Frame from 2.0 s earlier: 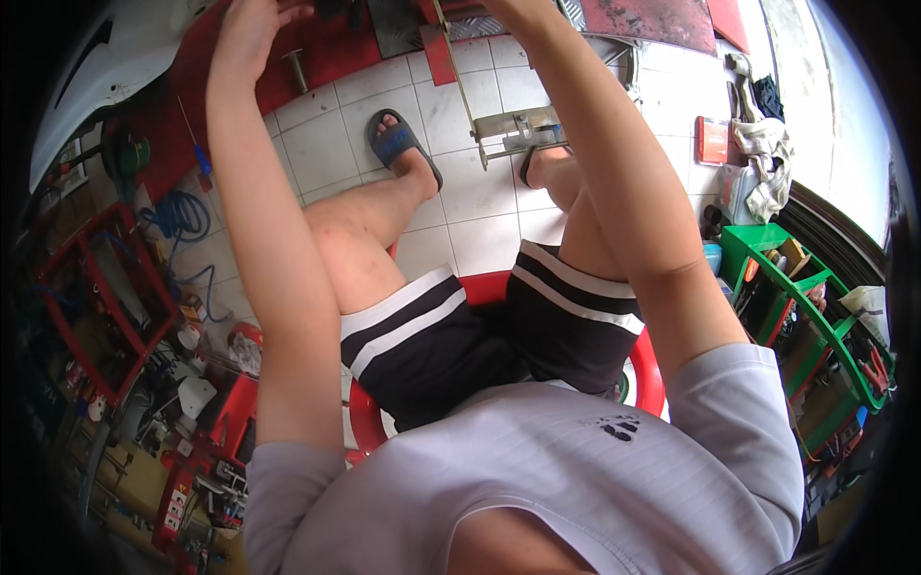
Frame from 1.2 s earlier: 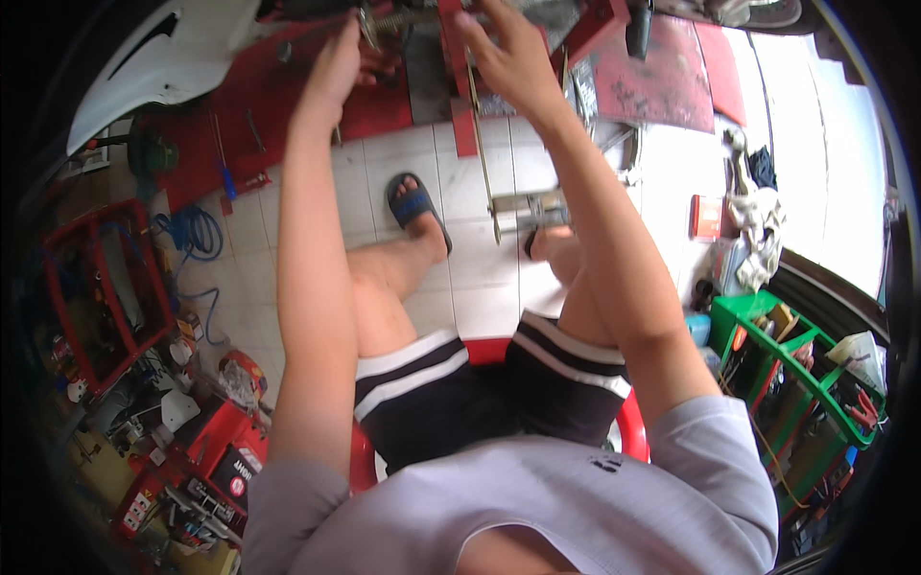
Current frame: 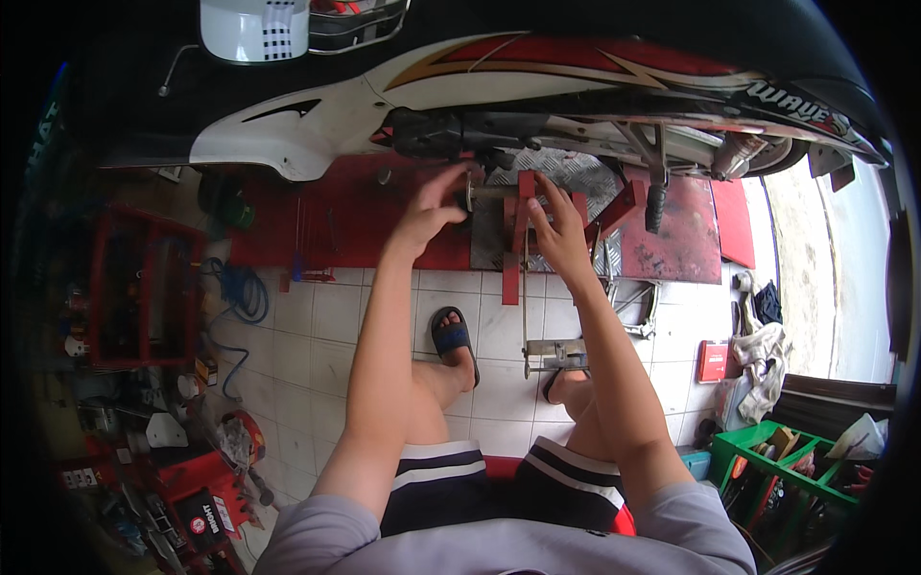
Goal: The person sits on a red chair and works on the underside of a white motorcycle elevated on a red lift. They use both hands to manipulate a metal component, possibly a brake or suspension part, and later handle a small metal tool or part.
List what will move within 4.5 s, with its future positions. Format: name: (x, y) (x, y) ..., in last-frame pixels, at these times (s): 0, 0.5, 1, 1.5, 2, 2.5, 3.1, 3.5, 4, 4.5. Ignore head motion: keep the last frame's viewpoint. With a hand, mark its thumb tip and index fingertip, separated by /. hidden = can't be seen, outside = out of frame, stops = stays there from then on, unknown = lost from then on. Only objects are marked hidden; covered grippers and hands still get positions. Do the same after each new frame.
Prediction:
red metal press frame: (524, 239) (533, 241) (532, 238) (533, 241) (541, 240) (551, 240) (551, 239) (553, 240) (540, 243) (539, 244)
left hand: (465, 186)/(474, 180) (465, 188)/(475, 181) (486, 180)/(484, 161) (500, 194)/(505, 176) (497, 178)/(486, 176) (473, 171)/(489, 156) (463, 160)/(478, 147) (427, 145)/(461, 138) (442, 150)/(467, 146) (454, 157)/(472, 150)
right hand: (529, 202)/(537, 174) (536, 200)/(545, 171) (536, 199)/(543, 175) (539, 200)/(544, 175) (545, 205)/(550, 182) (554, 198)/(558, 166) (555, 194)/(555, 169) (557, 193)/(554, 168) (535, 192)/(542, 162) (532, 190)/(538, 162)

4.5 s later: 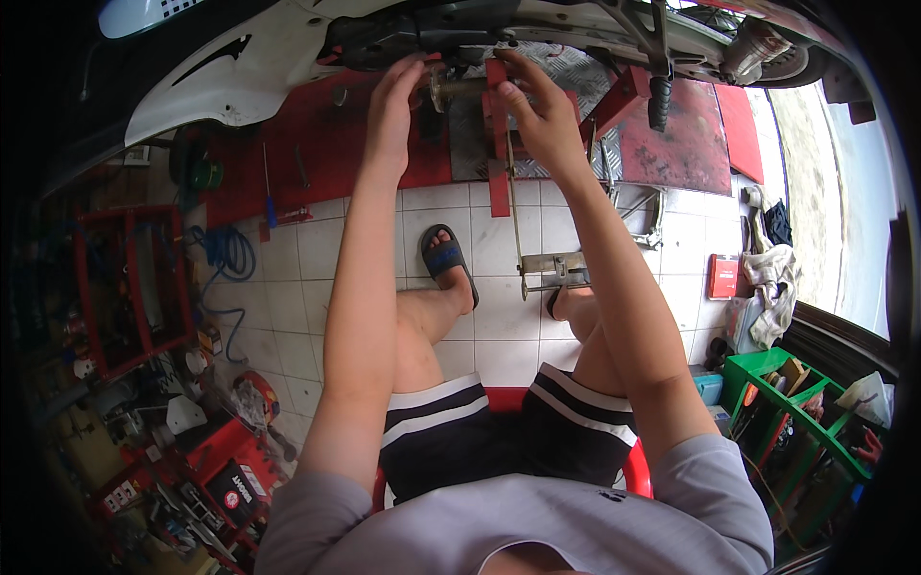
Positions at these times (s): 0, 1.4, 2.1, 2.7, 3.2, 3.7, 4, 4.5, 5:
left hand: (399, 62)/(422, 52) (369, 58)/(405, 40) (394, 57)/(422, 40) (385, 58)/(415, 47) (360, 61)/(408, 41) (394, 61)/(431, 50) (369, 62)/(416, 43) (390, 64)/(433, 53) (371, 61)/(427, 46)

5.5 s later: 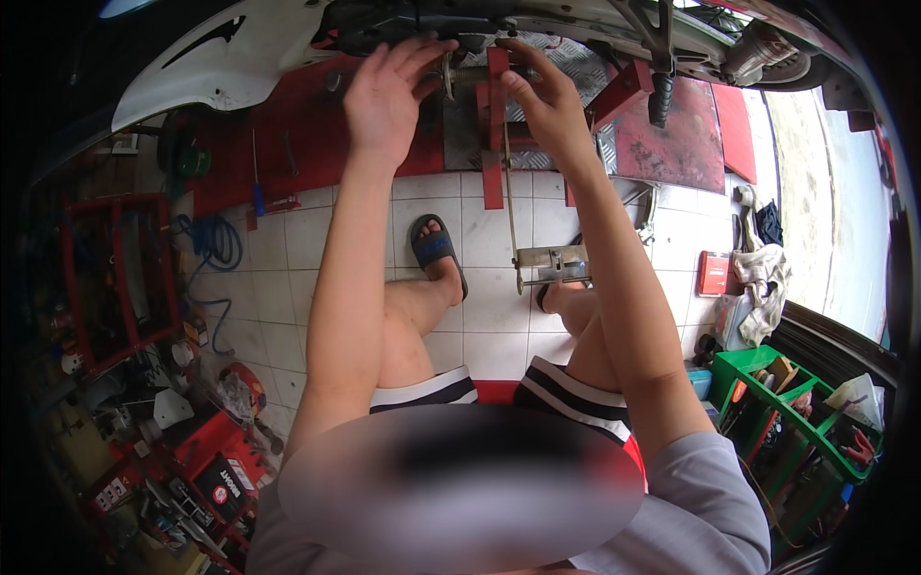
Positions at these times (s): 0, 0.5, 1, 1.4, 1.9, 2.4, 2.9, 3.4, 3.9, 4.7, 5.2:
threaded screw with disc head: (478, 75) (475, 74) (478, 75) (477, 76) (478, 75) (481, 77) (493, 76) stops
left hand: (380, 46)/(434, 33) (381, 48)/(419, 44) (354, 45)/(418, 22) (380, 47)/(430, 37) (403, 46)/(435, 36) (423, 53)/(452, 53) (406, 43)/(442, 39) (416, 52)/(452, 48) (389, 47)/(427, 32) (452, 68)/(463, 70) (414, 48)/(445, 41)
right hand: (502, 77)/(505, 44) (501, 76)/(504, 44) (501, 77)/(504, 45) (500, 76)/(503, 44) (498, 78)/(500, 45) (497, 78)/(509, 43) (534, 62)/(527, 65) (562, 54)/(542, 49) (573, 52)/(554, 46) (523, 74)/(521, 74) (568, 52)/(544, 38)

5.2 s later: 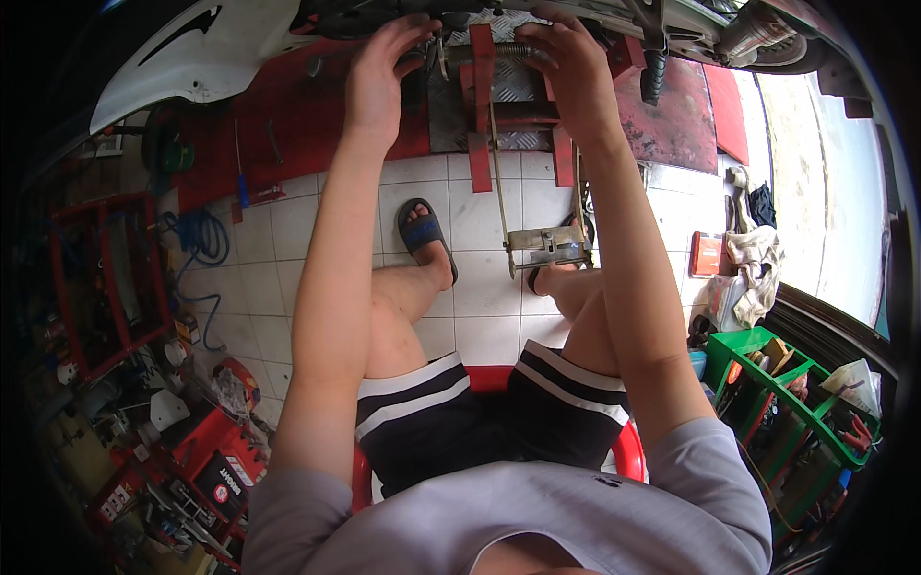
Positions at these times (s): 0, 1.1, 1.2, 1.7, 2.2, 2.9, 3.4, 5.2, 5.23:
left hand: (395, 26)/(429, 19) (408, 28)/(444, 29) (409, 31)/(440, 34) (390, 29)/(422, 19) (344, 25)/(406, 3) (392, 27)/(424, 11) (367, 26)/(420, 11) (364, 30)/(413, 16) (372, 31)/(417, 21)
right hand: (559, 28)/(533, 15) (538, 38)/(524, 20) (541, 36)/(527, 18) (481, 84)/(489, 72) (485, 79)/(489, 72) (482, 78)/(488, 67) stops

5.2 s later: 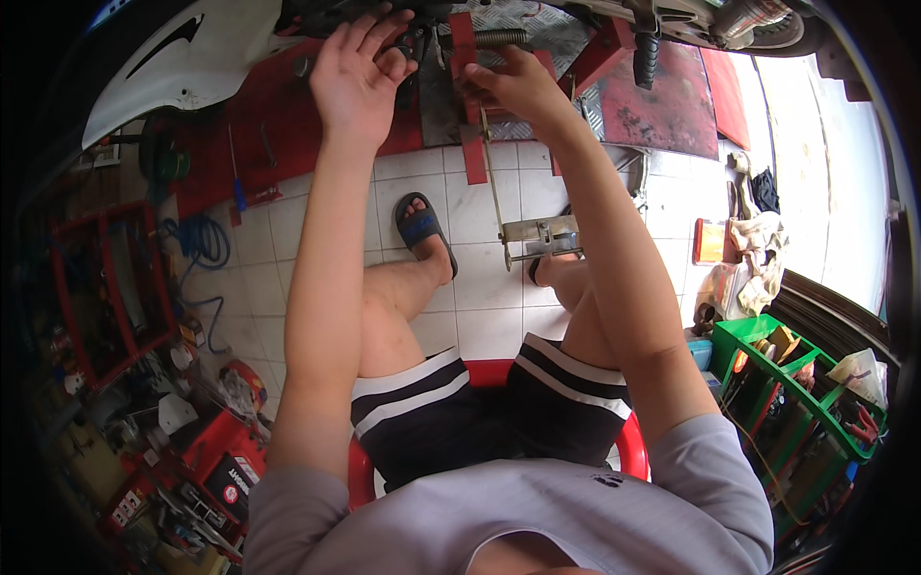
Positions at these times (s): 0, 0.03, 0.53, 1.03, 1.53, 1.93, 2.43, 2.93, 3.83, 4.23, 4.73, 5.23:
threaded screw with disc head: (482, 39) (478, 39) (482, 39) (486, 39) (485, 39) (485, 39) (483, 41) (487, 39) (488, 40) (499, 30) stops
threaded screw with disc head: hidden hidden hidden hidden hidden hidden hidden hidden hidden (345, 137) (352, 140) (590, 117)
left hand: (343, 27)/(394, 10) (352, 28)/(398, 15) (372, 27)/(412, 19) (357, 22)/(410, 3) (391, 28)/(427, 22) (336, 26)/(387, 7) (342, 24)/(404, 1) (417, 31)/(437, 28) (423, 38)/(436, 37) (350, 143)/(341, 146) (352, 140)/(348, 151) (577, 115)/(572, 138)
right hand: (465, 70)/(469, 57) (465, 70)/(469, 57) (467, 69)/(470, 55) (469, 70)/(473, 55) (467, 69)/(471, 57) (466, 68)/(469, 56) (468, 71)/(471, 58) (466, 66)/(471, 58) (471, 68)/(473, 59) (485, 97)/(490, 76) (488, 135)/(491, 130) (622, 87)/(596, 81)

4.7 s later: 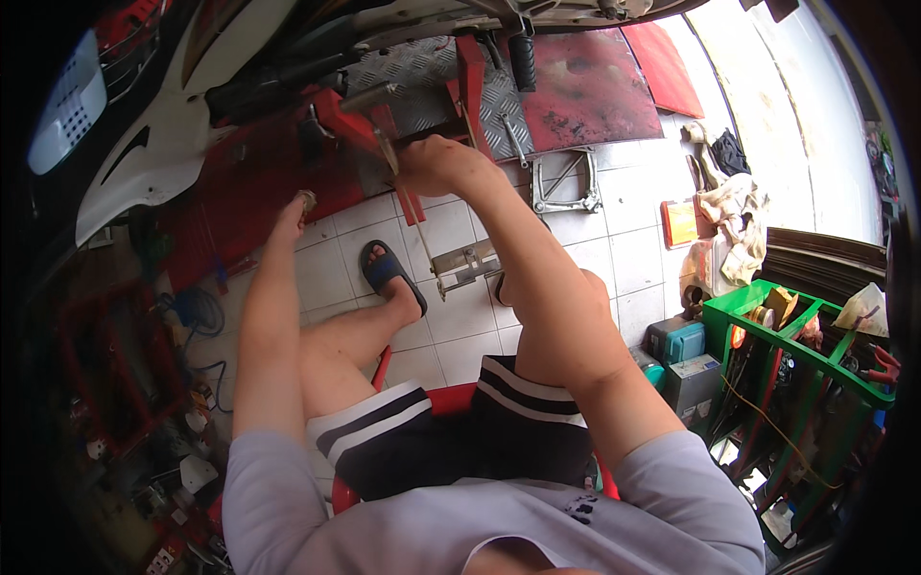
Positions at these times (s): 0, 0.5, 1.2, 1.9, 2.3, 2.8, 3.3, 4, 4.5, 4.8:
red metal press frame: (424, 155) (384, 155) (401, 145) (409, 146) (389, 146) (362, 149) (370, 145) (367, 147) (366, 149) (358, 151)
threaded screw with disc head: (305, 206) (446, 143) (512, 55) (506, 52) (481, 62) (467, 73) stops
left hand: (304, 206)/(304, 216) (428, 148)/(433, 169) (488, 108)/(457, 71) (478, 91)/(451, 60) (461, 87)/(444, 74) (438, 95)/(418, 71) (440, 82)/(439, 59) (439, 82)/(437, 60) (444, 82)/(438, 59) (432, 52)/(404, 30)
right hand: (395, 181)/(402, 174) (467, 103)/(452, 105) (545, 32)/(533, 36) (549, 31)/(537, 45) (529, 43)/(517, 53) (508, 61)/(494, 48) (506, 48)/(497, 71) (497, 48)/(477, 56) (495, 49)/(480, 51) (510, 44)/(493, 83)

